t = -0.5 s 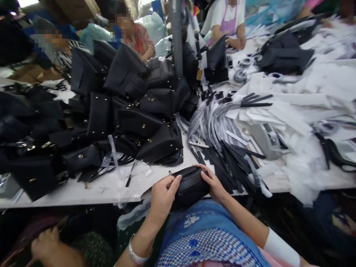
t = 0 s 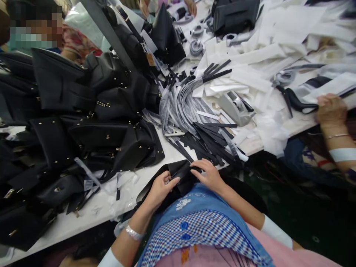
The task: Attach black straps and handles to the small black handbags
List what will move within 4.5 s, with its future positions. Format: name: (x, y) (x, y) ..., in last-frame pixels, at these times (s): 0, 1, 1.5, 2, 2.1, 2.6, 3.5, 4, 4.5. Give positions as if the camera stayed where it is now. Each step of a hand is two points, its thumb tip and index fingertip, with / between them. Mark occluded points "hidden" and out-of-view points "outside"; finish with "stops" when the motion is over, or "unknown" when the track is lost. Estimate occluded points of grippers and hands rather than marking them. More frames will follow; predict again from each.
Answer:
small white hand tool: (175, 134) (175, 134) (175, 134) (175, 134) (175, 134) (174, 129) (191, 168) (189, 170) (184, 172)
left hand: (180, 178)/(179, 176) (181, 184)/(180, 180) (180, 185)/(179, 182) (180, 184)/(176, 184) (180, 183)/(175, 184) (179, 181)/(172, 185) (177, 177)/(173, 178) stops
right hand: (193, 170)/(191, 167) (184, 181)/(183, 179) (183, 183)/(184, 180) (181, 182)/(183, 180) (180, 178)/(182, 178) (172, 135)/(171, 134) (183, 173)/(184, 175) (182, 176)/(183, 178) (178, 177)/(180, 179)

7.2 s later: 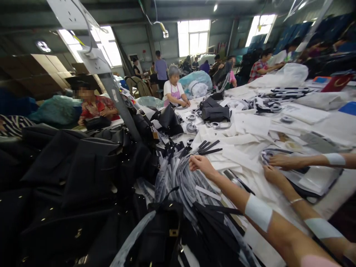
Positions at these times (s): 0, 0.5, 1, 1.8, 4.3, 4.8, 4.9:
small black handbag: (159, 237) (159, 237) (161, 244) (167, 261) stops
coiled strap wrapped in plastic: hidden (191, 141) (187, 170) outside outside stops
right hand: (190, 158)/(188, 163) (184, 143)/(187, 142) (192, 175)/(192, 176) outside unknown

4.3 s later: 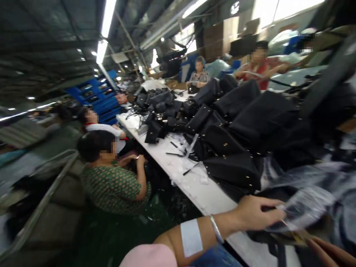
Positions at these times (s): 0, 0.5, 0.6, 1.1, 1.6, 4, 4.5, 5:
coiled strap wrapped in plastic: (305, 208) (303, 207) (302, 207) (300, 206) (307, 214) hidden hidden (285, 209)

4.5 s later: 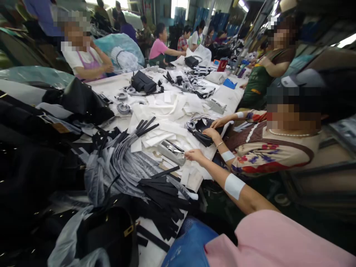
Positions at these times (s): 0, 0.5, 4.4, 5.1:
small black handbag: (108, 236) (108, 236) outside outside
right hand: (184, 154)/(184, 157) (179, 174)/(179, 175) outside outside/(123, 261)

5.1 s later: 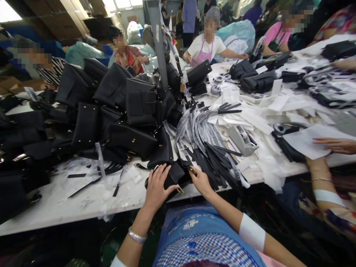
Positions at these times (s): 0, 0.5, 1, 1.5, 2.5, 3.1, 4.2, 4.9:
black handle strap in clear sleeve: hidden hidden (202, 135) (196, 157) (174, 163) (182, 185) (173, 196) (171, 198)
left hand: (176, 184)/(170, 167) (177, 181)/(175, 168) (180, 165)/(179, 158) (191, 144)/(195, 143) (174, 152)/(176, 150) (181, 193)/(183, 202) (152, 206)/(165, 195) (152, 209)/(162, 197)
right hand: (189, 171)/(187, 166) (202, 150)/(202, 147) (206, 138)/(204, 140) (202, 183)/(198, 182) (196, 181)/(187, 181) (187, 167)/(172, 172) (202, 188)/(199, 179) (199, 193)/(196, 182)

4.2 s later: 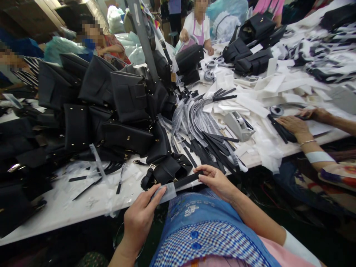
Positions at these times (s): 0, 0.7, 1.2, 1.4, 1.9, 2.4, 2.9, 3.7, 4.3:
black handle strap in clear sleeve: (171, 189) (171, 190) (175, 188) (176, 188) (179, 193) (177, 194) (175, 193) (164, 174) (164, 164)
left hand: (152, 201)/(164, 189) (153, 203)/(162, 191) (165, 202)/(168, 190) (165, 202)/(168, 191) (170, 197)/(172, 211) (167, 204)/(173, 195) (174, 200)/(176, 185) (167, 171)/(169, 175) (169, 172)/(161, 158)
right hand: (199, 178)/(197, 169) (198, 183)/(194, 173) (200, 179)/(197, 171) (200, 179)/(197, 171) (199, 172)/(198, 176) (197, 171)/(195, 177) (190, 174)/(188, 176) (181, 172)/(177, 156) (184, 168)/(178, 156)

